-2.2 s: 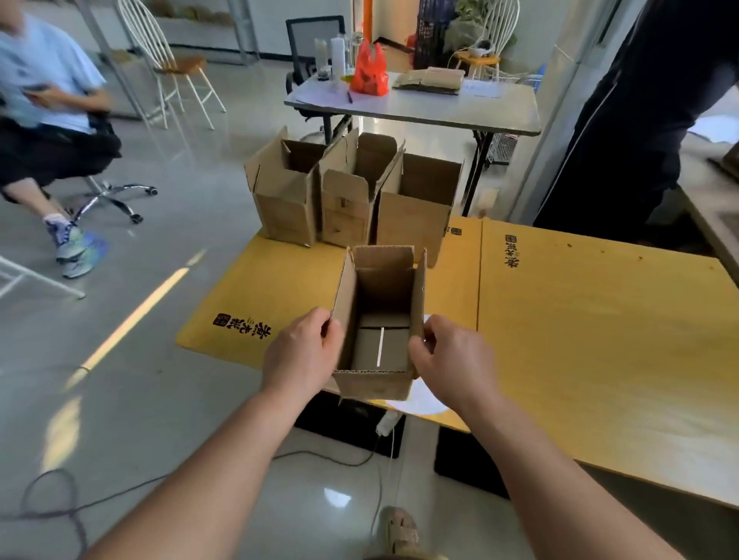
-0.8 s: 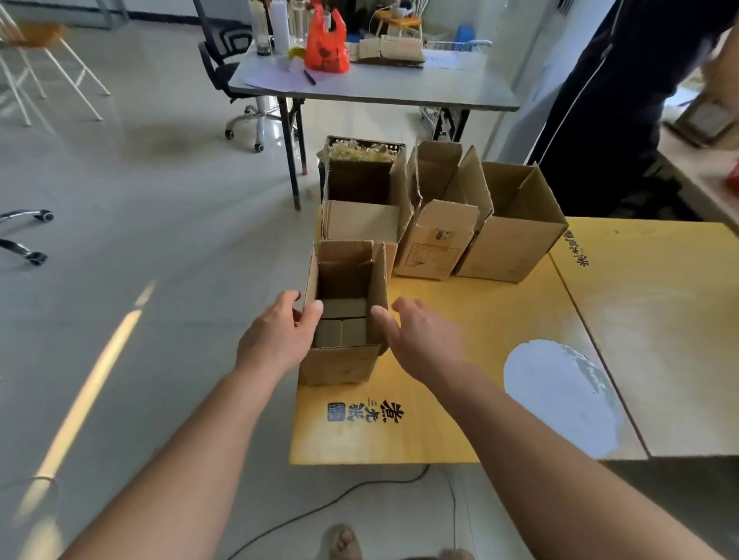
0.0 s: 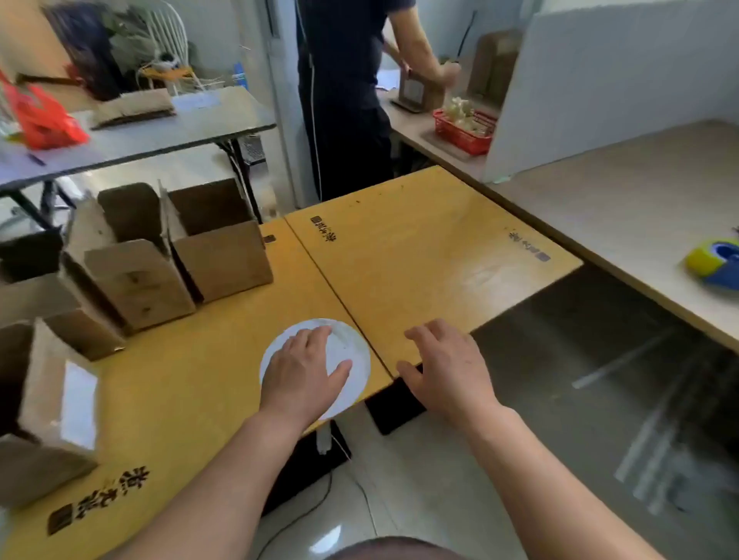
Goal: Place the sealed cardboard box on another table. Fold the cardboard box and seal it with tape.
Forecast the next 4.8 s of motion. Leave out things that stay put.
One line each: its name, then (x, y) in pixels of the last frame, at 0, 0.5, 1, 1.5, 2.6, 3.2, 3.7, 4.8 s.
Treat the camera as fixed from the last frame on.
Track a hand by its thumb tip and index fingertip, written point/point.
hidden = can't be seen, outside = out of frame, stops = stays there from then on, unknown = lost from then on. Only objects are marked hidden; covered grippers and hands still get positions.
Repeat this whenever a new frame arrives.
left hand: (348, 351)/(327, 320) (642, 342)/(620, 301) outside outside outside outside outside outside
right hand: (397, 355)/(403, 326) (692, 365)/(704, 340) outside outside outside outside outside outside

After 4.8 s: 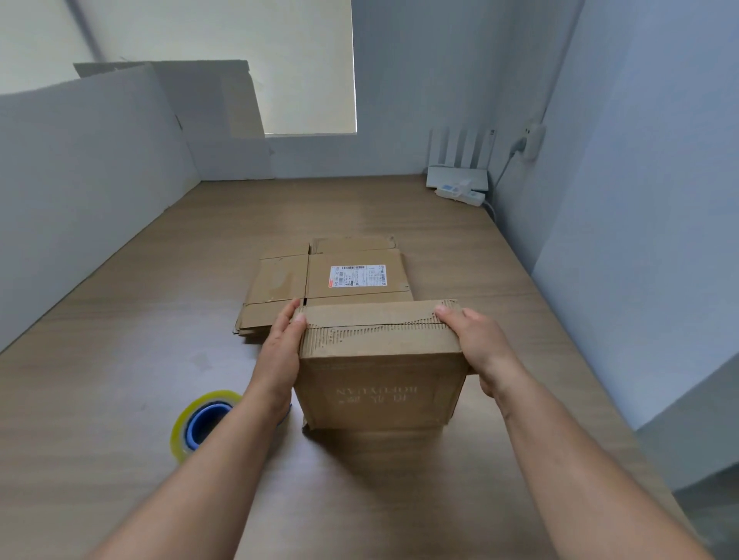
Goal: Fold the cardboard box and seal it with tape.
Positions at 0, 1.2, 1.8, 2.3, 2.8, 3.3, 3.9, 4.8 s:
narrow cardboard box with white label and lettering: (379, 364) (336, 382) (330, 381) (335, 382) (331, 387) (344, 386) (341, 381) (341, 381)
blue tape dispenser with yellowish roll: (219, 425) (219, 425) (219, 425) (200, 420) (181, 324) (302, 348) (304, 340) (307, 324)
left hand: (299, 314)/(303, 295) (252, 343)/(261, 329) (257, 350)/(262, 331) (249, 415)/(203, 423) (219, 319)/(198, 332) (328, 345)/(306, 341) (322, 336)/(306, 338) (347, 322)/(306, 323)
right hand: (438, 304)/(435, 324) (380, 336)/(384, 313) (369, 352)/(368, 334) (370, 354)/(367, 337) (365, 355)/(367, 338) (393, 340)/(381, 302) (372, 318)/(368, 328) (417, 324)/(414, 330)

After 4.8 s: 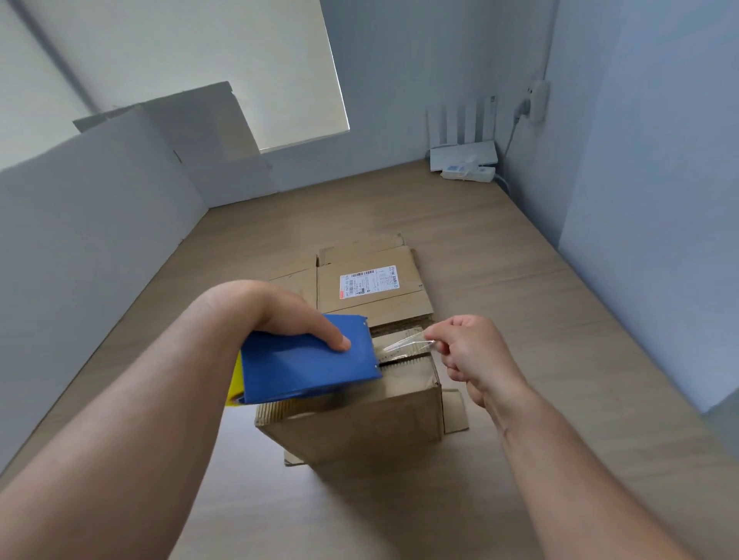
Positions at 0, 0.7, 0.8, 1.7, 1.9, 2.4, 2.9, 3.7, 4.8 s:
narrow cardboard box with white label and lettering: (356, 406) (356, 406) (356, 406) (349, 408) (347, 410) (347, 405) (346, 400) (349, 401) (353, 427)
blue tape dispenser with yellowish roll: (303, 360) (319, 353) (318, 350) (300, 356) (296, 359) (244, 360) (136, 429) (187, 452) (169, 471)
left hand: (347, 349)/(307, 353) (361, 348)/(322, 352) (360, 344)/(321, 349) (360, 339)/(329, 339) (362, 339)/(331, 339) (311, 337)/(297, 344) (190, 406)/(190, 420) (236, 424)/(224, 433) (352, 511)/(289, 394)
right hand: (428, 335)/(425, 342) (448, 354)/(446, 371) (442, 348)/(441, 367) (429, 357)/(432, 342) (444, 332)/(434, 374) (416, 330)/(416, 352) (416, 327)/(417, 346) (420, 328)/(423, 349) (325, 326)/(366, 311)

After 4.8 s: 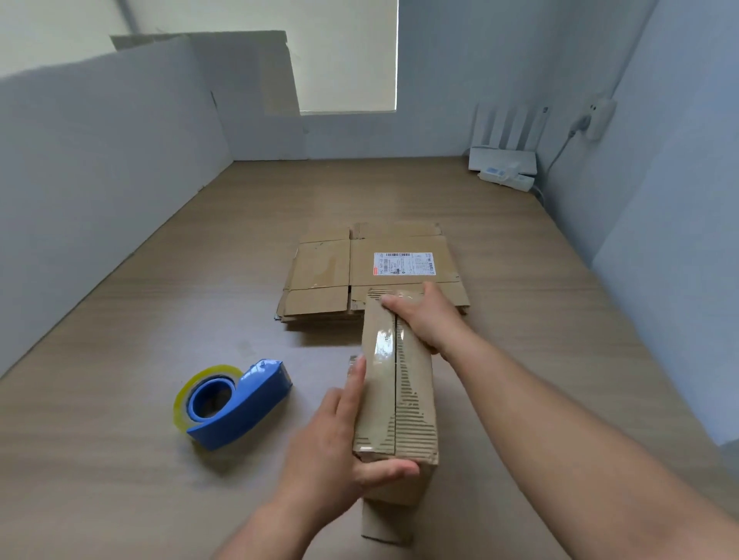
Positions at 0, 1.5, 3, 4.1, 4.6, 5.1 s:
narrow cardboard box with white label and lettering: (396, 398) (391, 384) (372, 395) (366, 383) (332, 371) (379, 387)
blue tape dispenser with yellowish roll: (232, 404) (233, 395) (303, 306) (229, 431) stops
left hand: (418, 476)/(354, 351) (265, 402)/(236, 392) (344, 311)/(301, 305) (408, 349)/(359, 307) (301, 363)/(277, 318) (411, 367)/(368, 309)
right hand: (379, 294)/(413, 290) (404, 420)/(396, 346) (371, 381)/(390, 319) (393, 366)/(392, 329) (393, 407)/(375, 420) (427, 430)/(437, 421)

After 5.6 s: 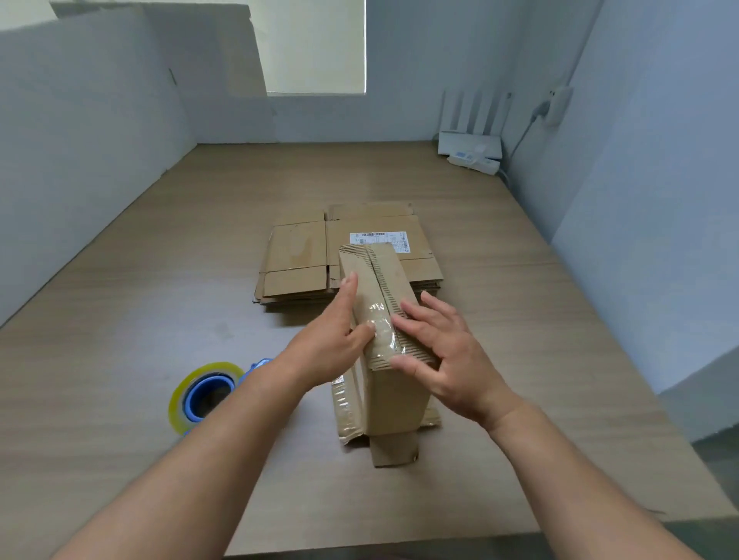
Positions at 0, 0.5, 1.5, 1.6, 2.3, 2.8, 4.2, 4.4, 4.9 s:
narrow cardboard box with white label and lettering: (387, 352) (373, 347) (369, 349) (369, 349) (369, 349) (369, 349) (362, 348) (363, 346) (377, 350)
blue tape dispenser with yellowish roll: (219, 395) (219, 395) (280, 341) (278, 343) (203, 390) (251, 382) (224, 406) (231, 410) (232, 419)
left hand: (374, 318)/(352, 267) (279, 328)/(261, 321) (287, 354)/(294, 333) (281, 363)/(295, 333) (234, 376)/(228, 385) (305, 359)/(264, 373) (258, 384)/(240, 379) (260, 390)/(242, 373) (363, 340)/(357, 316)
right hand: (392, 354)/(392, 314) (374, 374)/(369, 337) (347, 299)/(357, 256) (339, 287)/(347, 267) (423, 340)/(430, 357) (419, 358)/(426, 376) (385, 331)/(417, 305) (390, 333)/(419, 305) (404, 336)/(415, 312)

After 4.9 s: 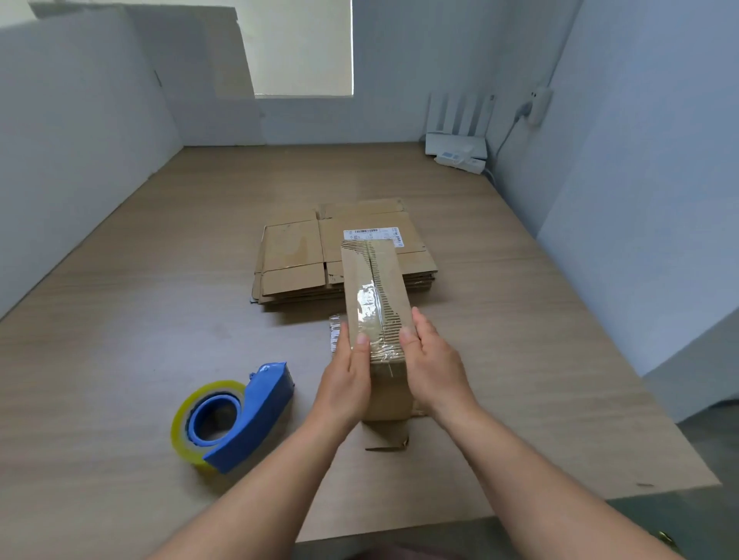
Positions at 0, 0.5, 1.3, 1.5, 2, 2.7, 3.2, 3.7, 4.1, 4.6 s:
narrow cardboard box with white label and lettering: (379, 338) (381, 341) (386, 335) (386, 335) (395, 334) (425, 360) (412, 335) (403, 323) (397, 323) (397, 322)
blue tape dispenser with yellowish roll: (233, 418) (233, 418) (233, 418) (233, 418) (233, 418) (233, 418) (233, 418) (233, 418) (234, 413) (238, 399)
left hand: (364, 331)/(356, 309) (386, 360)/(359, 298) (371, 360)/(351, 301) (388, 388)/(341, 345) (379, 366)/(372, 317) (372, 296)/(349, 269) (404, 320)/(388, 299) (394, 315)/(383, 297) (285, 387)/(233, 398) (273, 389)/(245, 398)
right hand: (402, 326)/(412, 304) (386, 359)/(378, 304) (410, 355)/(398, 319) (413, 365)/(403, 330) (394, 354)/(408, 316) (497, 344)/(462, 282) (419, 299)/(415, 293) (406, 299)/(399, 279) (409, 291)/(411, 274) (436, 273)/(441, 262)

